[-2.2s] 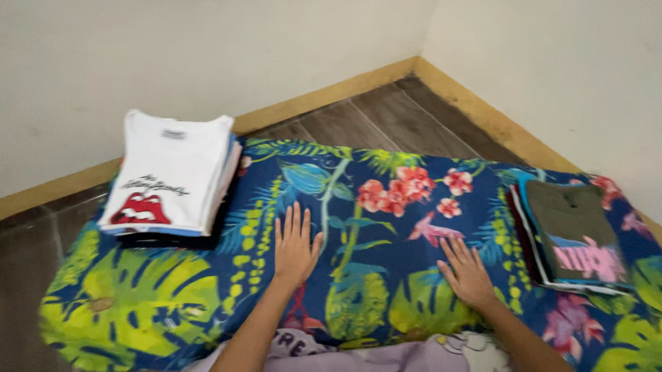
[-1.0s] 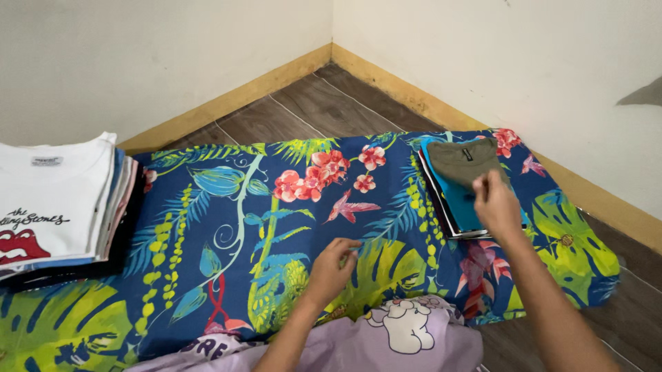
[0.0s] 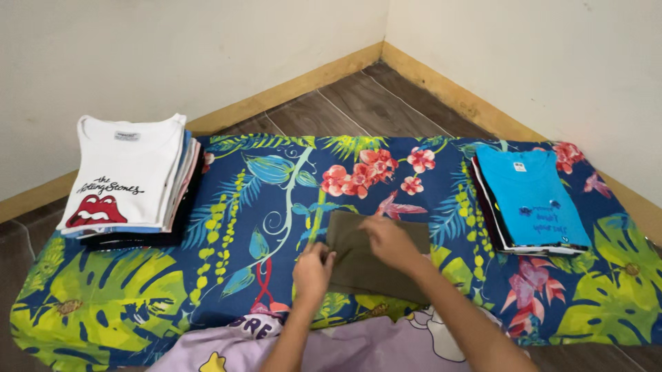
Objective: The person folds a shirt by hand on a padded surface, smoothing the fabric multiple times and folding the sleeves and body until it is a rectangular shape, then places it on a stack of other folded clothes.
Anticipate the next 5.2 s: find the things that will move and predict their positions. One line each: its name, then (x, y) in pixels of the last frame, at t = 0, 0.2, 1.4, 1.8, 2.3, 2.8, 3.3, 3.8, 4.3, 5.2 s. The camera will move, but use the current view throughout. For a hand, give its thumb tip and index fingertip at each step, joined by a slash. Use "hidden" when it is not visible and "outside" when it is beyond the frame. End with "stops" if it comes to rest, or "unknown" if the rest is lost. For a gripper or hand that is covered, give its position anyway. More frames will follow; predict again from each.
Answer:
olive green T-shirt with pink print: (379, 256) (379, 257) (335, 218) (334, 190) (325, 147) (313, 189) (254, 150) (256, 165) (312, 218) (326, 217)
left hand: (333, 253)/(325, 254) (335, 250)/(333, 246) (240, 212)/(247, 164) (175, 167)/(173, 159) (84, 52)/(107, 57) (130, 111)/(112, 99) (35, 60)/(30, 69) (297, 162)/(301, 148) (422, 261)/(416, 259) (229, 241)/(213, 247)
right hand: (373, 236)/(362, 227) (345, 245)/(334, 233) (426, 195)/(418, 173) (491, 113)/(489, 91) (541, 38)/(541, 17) (501, 88)/(499, 79) (392, 19)/(385, 12) (381, 54)/(372, 53) (399, 156)/(397, 145) (420, 269)/(419, 264)

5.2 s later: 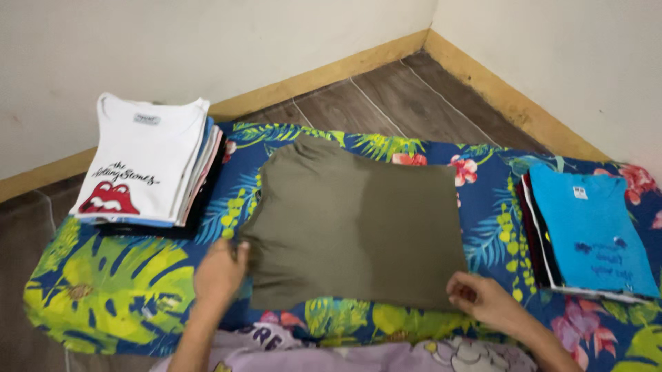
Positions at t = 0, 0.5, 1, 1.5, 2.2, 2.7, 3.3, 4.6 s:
left hand: (246, 244)/(228, 248) (252, 257)/(243, 266) (244, 280)/(227, 287) (272, 299)/(260, 294) (269, 324)/(271, 299) (269, 316)/(258, 311) (299, 155)/(285, 141) (377, 190)/(374, 166)
right hand: (450, 299)/(450, 294) (453, 314)/(450, 305) (469, 326)/(453, 304) (451, 325)/(441, 306) (310, 335)/(305, 327) (317, 338)/(307, 317) (423, 183)/(424, 171) (385, 189)/(389, 169)

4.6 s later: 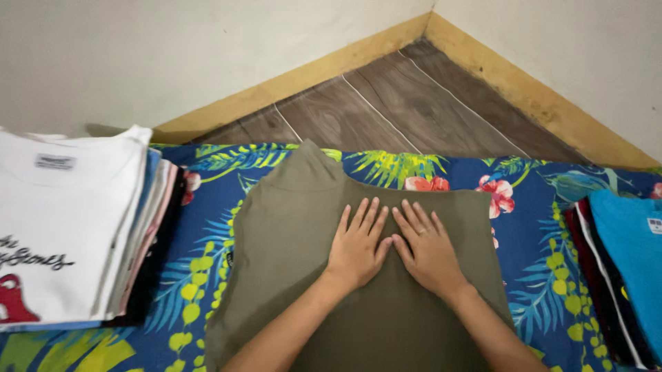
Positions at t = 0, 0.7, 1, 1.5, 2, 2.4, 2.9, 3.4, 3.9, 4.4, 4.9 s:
left hand: (390, 241)/(384, 208) (251, 188)/(239, 191) (245, 185)/(233, 190) (284, 212)/(273, 191) (289, 213)/(265, 185) (290, 215)/(262, 186) (291, 214)/(263, 186) (290, 213)/(263, 186) (290, 215)/(263, 187) (288, 214)/(261, 186) (310, 226)/(295, 202)
right hand: (399, 237)/(404, 209) (426, 233)/(441, 201) (427, 233)/(442, 201) (427, 233)/(442, 201) (419, 229)/(435, 199) (337, 238)/(341, 200) (413, 219)/(436, 190) (431, 219)/(447, 193) (341, 215)/(350, 182) (370, 242)/(373, 208) (398, 260)/(402, 231)

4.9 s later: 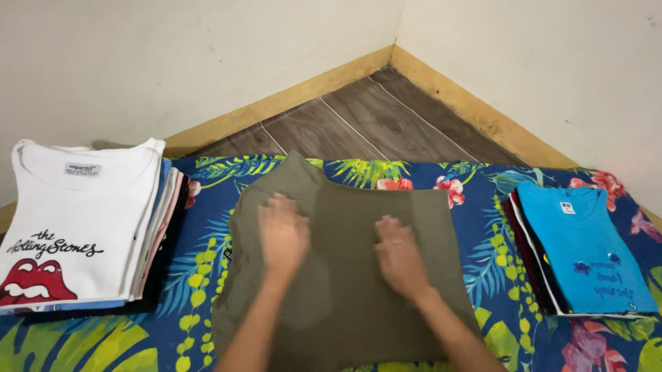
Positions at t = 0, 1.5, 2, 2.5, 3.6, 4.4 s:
left hand: (303, 221)/(289, 201) (366, 262)/(357, 234) (283, 249)/(260, 225) (234, 259)/(218, 251) (237, 259)/(213, 246) (328, 296)/(312, 268)
right hand: (379, 248)/(381, 223) (372, 261)/(377, 232) (399, 278)/(415, 249) (414, 292)/(428, 262) (413, 290)/(428, 262) (405, 299)/(422, 270)

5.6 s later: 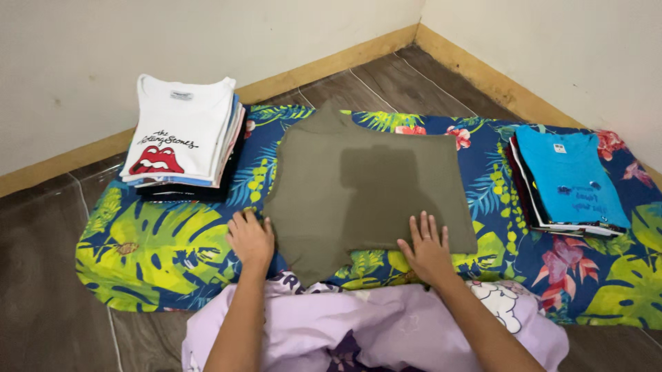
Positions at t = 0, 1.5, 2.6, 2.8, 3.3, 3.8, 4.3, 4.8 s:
left hand: (268, 219)/(245, 206) (342, 203)/(332, 187) (303, 210)/(291, 184) stops
right hand: (398, 241)/(410, 214) (393, 209)/(393, 194) (341, 221)/(345, 192) (398, 213)/(404, 188) (329, 219)/(331, 193) (414, 180)/(429, 163) (353, 165)/(356, 145) (404, 156)/(412, 138)

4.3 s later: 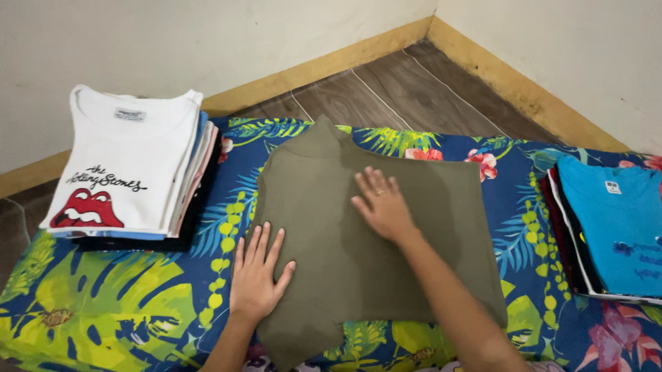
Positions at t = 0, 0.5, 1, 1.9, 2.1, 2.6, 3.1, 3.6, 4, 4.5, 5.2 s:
right hand: (355, 201)/(359, 175) (419, 188)/(428, 165) (393, 195)/(403, 170) (271, 183)/(268, 157) (272, 177)/(273, 152) (310, 151)/(319, 129) (303, 150)/(316, 130) (268, 179)/(273, 155) (271, 188)/(275, 159) (412, 185)/(426, 161) (375, 221)/(386, 192)

